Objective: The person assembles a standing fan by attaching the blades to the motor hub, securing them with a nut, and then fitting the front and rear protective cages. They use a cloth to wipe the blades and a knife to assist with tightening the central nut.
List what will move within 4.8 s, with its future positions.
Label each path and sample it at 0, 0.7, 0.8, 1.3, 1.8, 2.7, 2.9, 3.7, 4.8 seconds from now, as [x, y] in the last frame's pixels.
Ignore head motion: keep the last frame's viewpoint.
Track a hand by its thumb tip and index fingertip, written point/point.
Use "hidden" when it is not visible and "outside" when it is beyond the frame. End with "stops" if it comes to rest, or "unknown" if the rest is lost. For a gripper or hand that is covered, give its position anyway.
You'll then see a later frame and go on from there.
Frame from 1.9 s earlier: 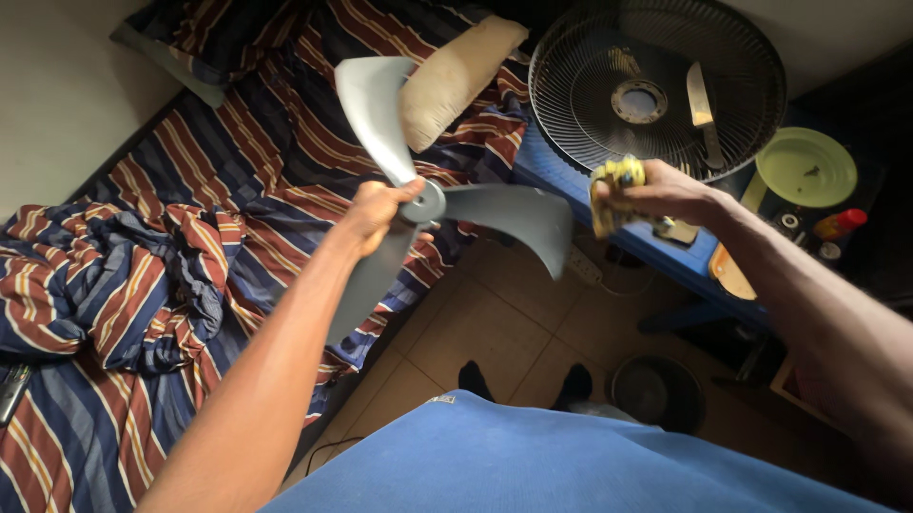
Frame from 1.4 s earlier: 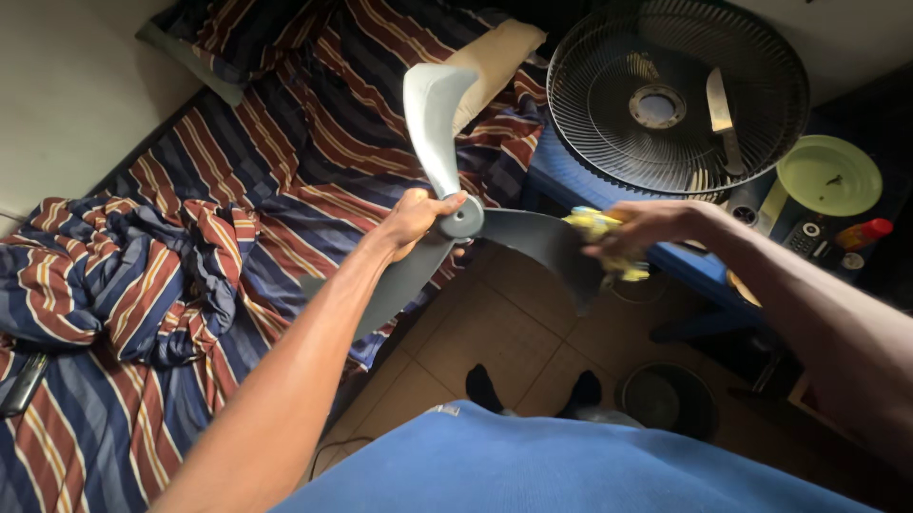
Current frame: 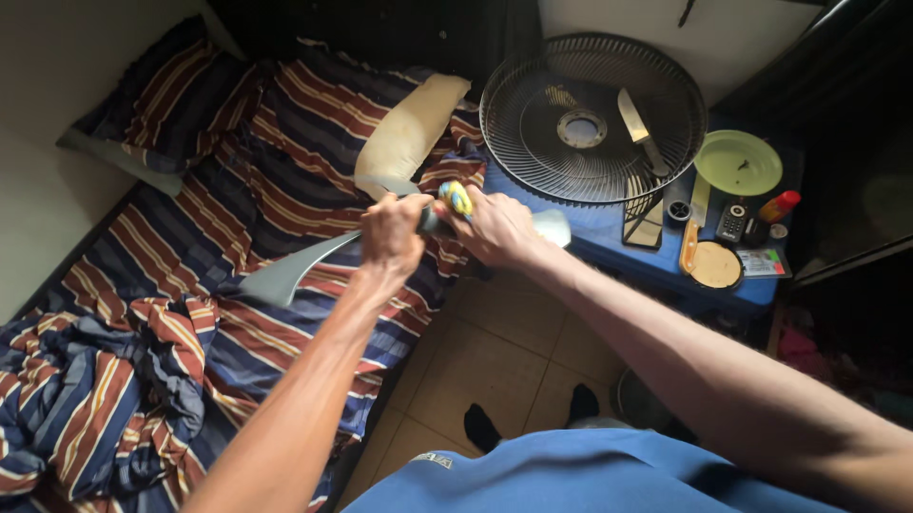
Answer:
grey three-blade fan propeller: [424, 218] [384, 165] [413, 144] [591, 19] [613, 54] [547, 91] [548, 101] [581, 87] [599, 117]
yellow and blue patterned cloth: [455, 200] [608, 159] [604, 158] [589, 176] stops
left hand: [407, 226]/[427, 196] [402, 175]/[386, 143] [431, 156]/[413, 125] [605, 29]/[594, 10] [613, 35]/[606, 50] [543, 69]/[540, 84] [545, 82]/[537, 94] [580, 71]/[571, 82] [596, 100]/[588, 112]
right hand: [440, 205]/[467, 207] [589, 126]/[603, 159] [593, 122]/[597, 145] [660, 135]/[663, 134] [734, 181]/[731, 173] [738, 177]/[732, 169] [737, 182]/[740, 170] [681, 224]/[700, 203] [743, 193]/[742, 184]

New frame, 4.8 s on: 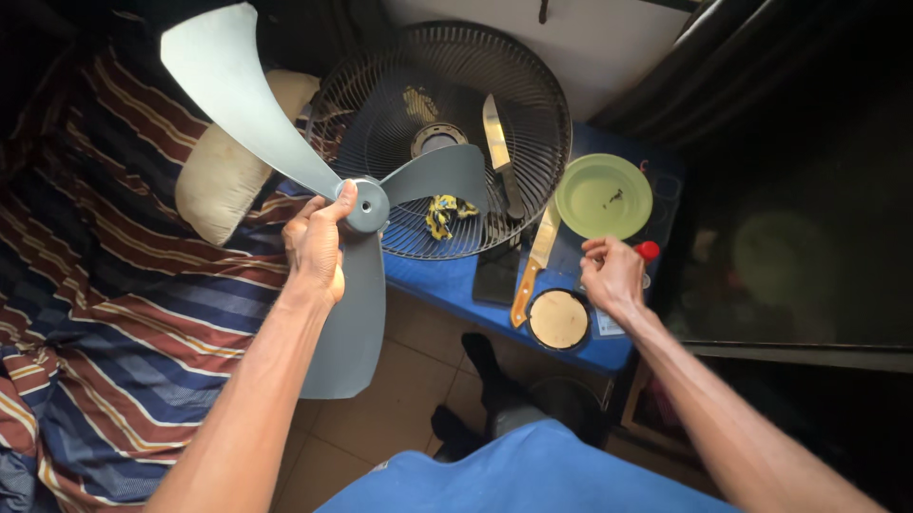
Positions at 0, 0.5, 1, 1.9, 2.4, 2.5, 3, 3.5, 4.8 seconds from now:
grey three-blade fan propeller: [364, 205] [351, 196] [224, 237] outside outside outside outside outside outside
left hand: [349, 188]/[352, 197] [330, 173]/[344, 187] [186, 227]/[218, 232] outside outside outside outside outside outside
right hand: [586, 260]/[589, 248] [589, 191]/[586, 177] [402, 192]/[395, 174] outside outside outside outside outside outside

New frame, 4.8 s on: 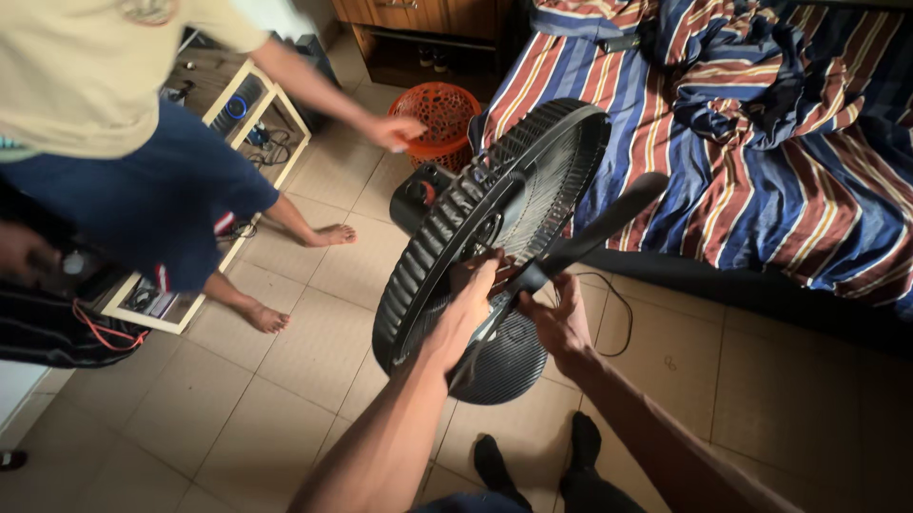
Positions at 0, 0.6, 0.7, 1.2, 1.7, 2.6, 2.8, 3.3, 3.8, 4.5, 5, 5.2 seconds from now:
grey three-blade fan propeller: [528, 281] [523, 284] [525, 283] [523, 284] [538, 282] [567, 302] [552, 302] [533, 285] [526, 278] [524, 278] [524, 275] [527, 269]
left hand: [499, 255]/[503, 255] [499, 256]/[505, 259] [499, 261]/[502, 262] [500, 262]/[500, 258] [509, 277]/[503, 278] [545, 304]/[546, 296] [541, 301]/[536, 304] [512, 288]/[503, 277] [499, 276]/[494, 249] [498, 266]/[494, 244] stops
right hand: [522, 299]/[542, 274] [520, 300]/[538, 276] [522, 302]/[540, 278] [519, 303]/[544, 273] [539, 312]/[560, 279] [591, 309]/[574, 319] [579, 300]/[549, 318] [558, 279]/[521, 296] [554, 272]/[513, 292] [549, 268]/[518, 291] [549, 263]/[525, 286] [548, 260]/[527, 283]

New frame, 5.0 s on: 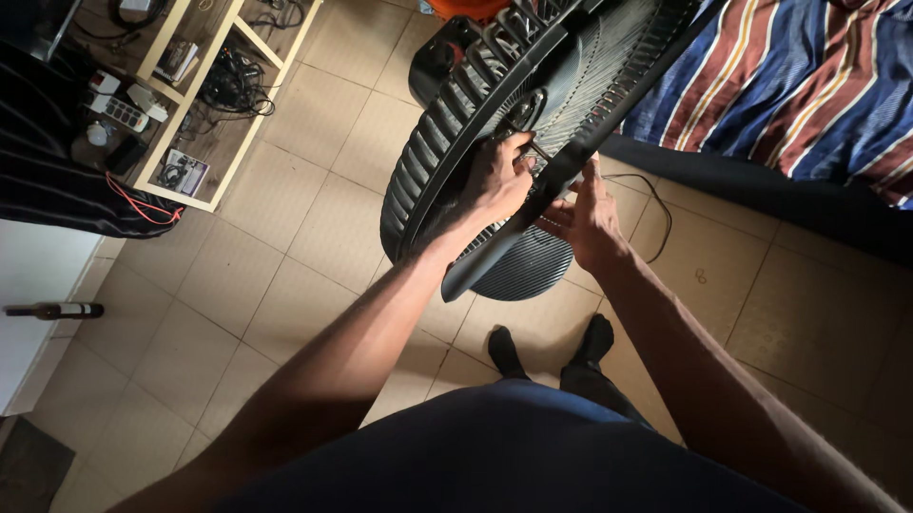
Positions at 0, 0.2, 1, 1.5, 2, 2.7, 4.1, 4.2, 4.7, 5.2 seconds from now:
grey three-blade fan propeller: [562, 168] [566, 161] [541, 139] [534, 131] [541, 135] [537, 133] [537, 135] [537, 138] [545, 129] [545, 147]
left hand: [528, 158]/[526, 133] [529, 157]/[531, 131] [525, 138]/[522, 155] [526, 145]/[515, 124] [534, 148]/[527, 150] [529, 154]/[521, 129] [532, 156]/[521, 134] [535, 155]/[523, 132] [540, 146]/[529, 126] [544, 178]/[518, 150]
right hand: [595, 154]/[561, 181] [594, 151]/[563, 177] [566, 138]/[543, 148] [555, 129]/[531, 158] [561, 132]/[534, 162] [566, 128]/[540, 151] [564, 134]/[539, 157] [564, 133]/[538, 159] [564, 127]/[537, 147] [565, 170]/[559, 144]

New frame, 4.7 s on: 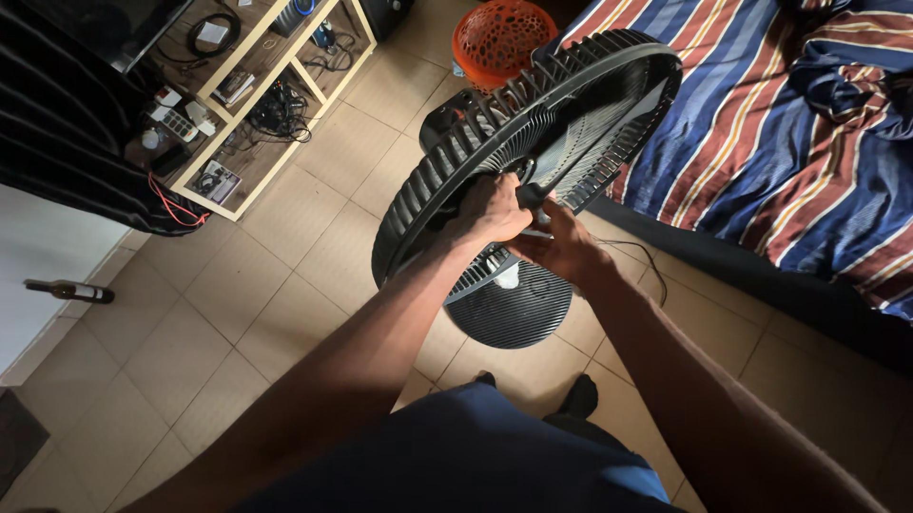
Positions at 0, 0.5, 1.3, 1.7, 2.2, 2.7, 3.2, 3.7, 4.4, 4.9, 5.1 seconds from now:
grey three-blade fan propeller: [531, 197] [527, 212] [592, 272] [637, 286] [564, 260] [540, 243] [544, 237] [544, 233] [536, 221] [529, 206] [527, 204]
left hand: [522, 210]/[516, 191] [520, 238]/[502, 211] [561, 269]/[559, 260] [615, 279]/[617, 266] [519, 234]/[515, 220] [508, 222]/[511, 208] [517, 227]/[507, 195] [522, 223]/[512, 196] [516, 214]/[513, 202] [519, 215]/[509, 197] [530, 211]/[514, 209]
right hand: [546, 197]/[523, 210] [540, 234]/[542, 211] [633, 281]/[571, 280] [672, 299]/[608, 291] [599, 266]/[558, 266] [572, 240]/[541, 246] [567, 237]/[540, 241] [562, 233]/[534, 236] [555, 220]/[538, 235] [544, 211]/[532, 219] [539, 211]/[526, 218]

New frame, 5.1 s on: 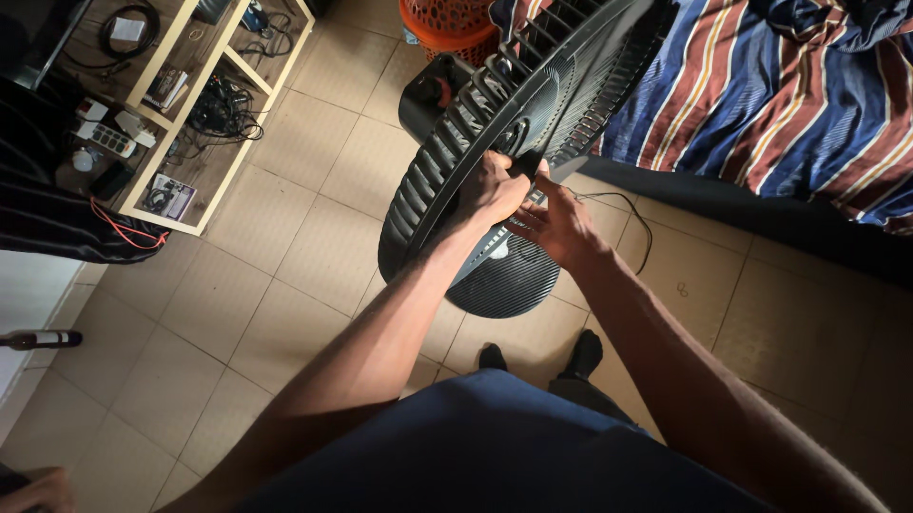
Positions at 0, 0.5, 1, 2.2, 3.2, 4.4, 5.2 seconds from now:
left hand: [531, 174]/[512, 174] [528, 167]/[513, 170] [539, 175]/[538, 165] [527, 183]/[512, 168] [540, 167]/[511, 153] [533, 181]/[511, 170] [519, 185]/[502, 147]
right hand: [542, 172]/[526, 182] [546, 165]/[528, 184] [544, 164]/[527, 180] [544, 167]/[526, 192] [535, 191]/[537, 185] [561, 163]/[538, 180] [541, 175]/[534, 159]

